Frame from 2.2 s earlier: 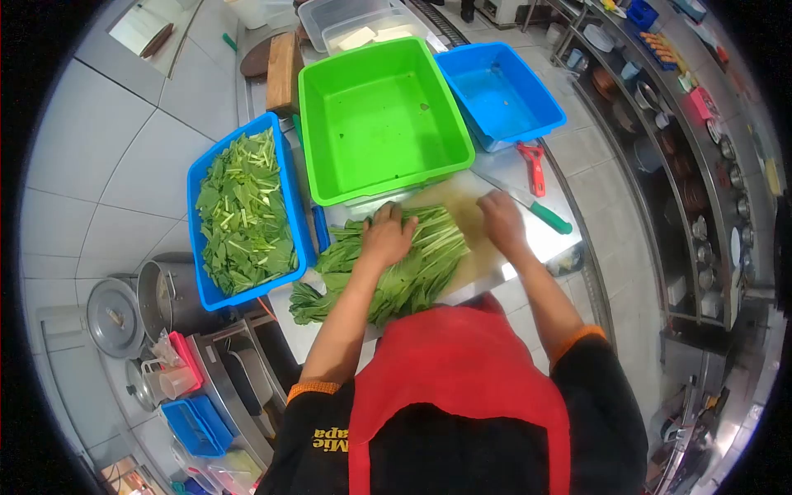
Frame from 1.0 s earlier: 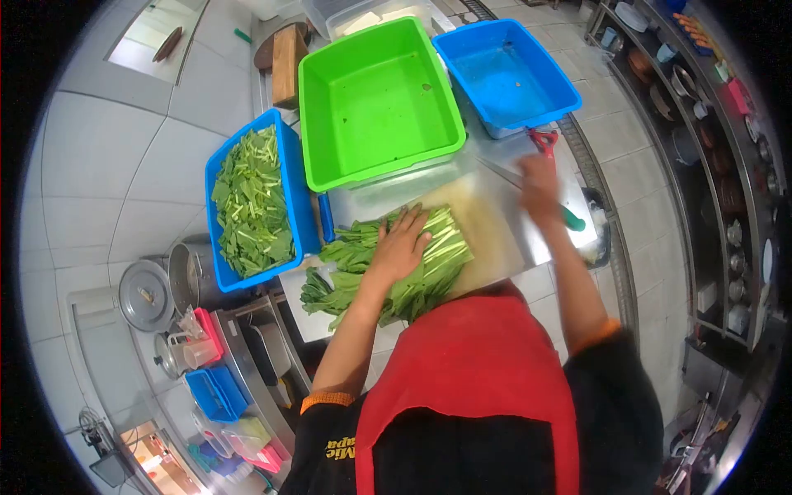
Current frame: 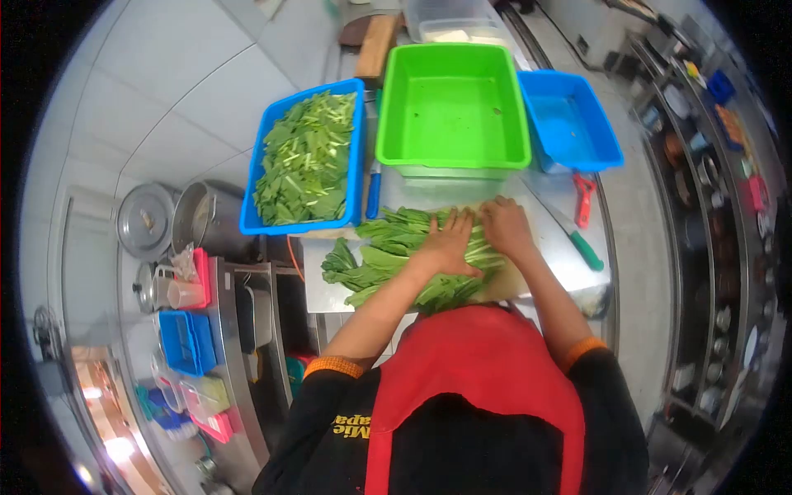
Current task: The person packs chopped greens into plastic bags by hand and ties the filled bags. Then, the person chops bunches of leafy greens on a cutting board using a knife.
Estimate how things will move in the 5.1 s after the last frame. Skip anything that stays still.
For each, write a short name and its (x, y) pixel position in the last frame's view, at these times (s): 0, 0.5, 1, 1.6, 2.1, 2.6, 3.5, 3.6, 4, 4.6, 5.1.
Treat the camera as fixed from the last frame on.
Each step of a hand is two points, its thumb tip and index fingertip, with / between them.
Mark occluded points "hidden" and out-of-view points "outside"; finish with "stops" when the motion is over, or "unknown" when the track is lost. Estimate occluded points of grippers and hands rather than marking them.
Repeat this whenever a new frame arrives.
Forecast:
bunch of leafy greens: (415, 257) (411, 257) (412, 257) (412, 259) (444, 252) (438, 253) (446, 254) (445, 253) (448, 251) (447, 251) (472, 254)
green-handled knife: (566, 226) (566, 226) (566, 226) (566, 226) (566, 226) (566, 226) (563, 226) (556, 232) (539, 242) (537, 250) (539, 270)
left hand: (477, 271)/(468, 208) (478, 273)/(471, 220) (470, 274)/(471, 230) (473, 271)/(477, 231) (495, 271)/(503, 220) (481, 267)/(492, 219) (510, 264)/(507, 217) (510, 265)/(508, 215) (516, 268)/(513, 211) (512, 267)/(508, 212) (513, 269)/(514, 218)
right hand: (481, 216)/(483, 210) (477, 227)/(481, 223) (478, 233)/(482, 230) (486, 244)/(490, 233) (520, 238)/(523, 229) (517, 236)/(518, 226) (579, 258)/(584, 236) (569, 263)/(575, 248) (545, 269)/(549, 268) (541, 277)/(547, 278) (547, 300)/(554, 297)

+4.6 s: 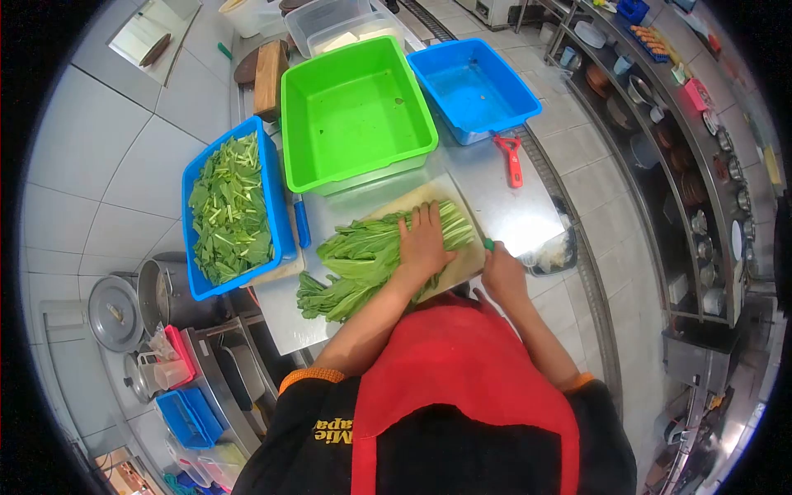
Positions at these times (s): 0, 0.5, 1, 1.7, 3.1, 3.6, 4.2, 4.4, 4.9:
bunch of leafy greens: (384, 256) (410, 251) (434, 225) (390, 252) (378, 261) (378, 264) (387, 265) (389, 261) (387, 254)
green-handled knife: (475, 225) (483, 244) (514, 263) (492, 237) (448, 227) (461, 247) (472, 272) (480, 283) (481, 291)
left hand: (454, 250)/(432, 198) (457, 252)/(441, 202) (446, 246)/(428, 200) (453, 242)/(427, 201) (439, 241)/(420, 206) (440, 246)/(423, 208) (442, 243)/(425, 204) (444, 242)/(427, 205) (449, 244)/(427, 205)
right hand: (487, 251)/(494, 249) (499, 272)/(507, 266) (527, 296)/(533, 286) (505, 260)/(513, 260) (463, 254)/(473, 253) (467, 266)/(480, 264) (485, 293)/(496, 291) (495, 309)/(505, 306) (500, 326)/(505, 324)

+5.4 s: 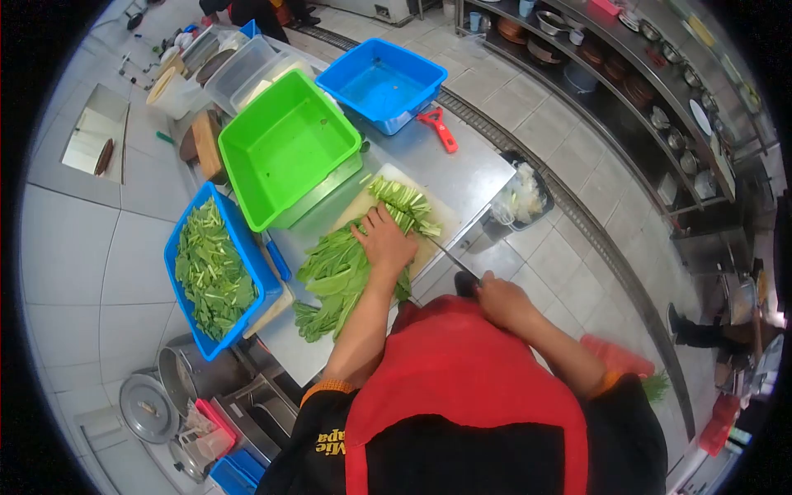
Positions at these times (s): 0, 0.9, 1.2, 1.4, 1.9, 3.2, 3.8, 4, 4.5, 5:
bunch of leafy greens: (353, 264) (353, 266) (352, 268) (349, 269) (343, 273) (341, 277) (341, 275) (342, 274) (346, 281) (334, 285)
green-handled knife: (453, 260) (471, 260) (420, 216) (417, 211) (417, 250) (407, 241) (421, 253) (445, 263) (393, 230) (392, 260)
left hand: (410, 229)/(378, 201) (414, 241)/(363, 197) (411, 250)/(366, 204) (408, 250)/(366, 207) (403, 249)/(358, 212) (390, 245)/(358, 219) (384, 241)/(351, 219) (394, 247)/(345, 212) (377, 264)/(336, 222) (380, 265)/(338, 232)
right hand: (482, 287)/(489, 285) (494, 277)/(506, 274) (437, 249)/(445, 249) (426, 236)/(435, 236) (434, 267)/(446, 263) (424, 258)/(432, 252) (448, 275)/(458, 269) (473, 282)/(485, 277) (393, 251)/(399, 256) (415, 281)/(428, 276)

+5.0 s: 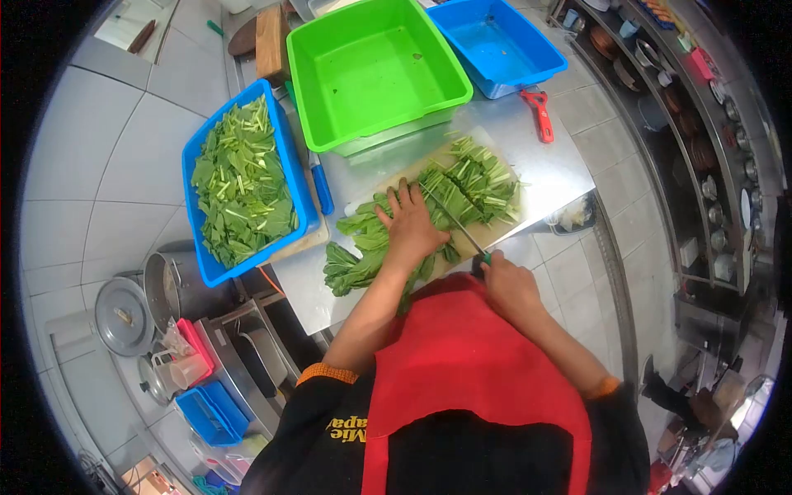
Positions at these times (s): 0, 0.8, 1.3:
green-handled knife: (465, 233) (438, 205) (494, 263)
right hand: (484, 263)/(497, 262) (460, 228)/(466, 223) (518, 290)/(528, 286)

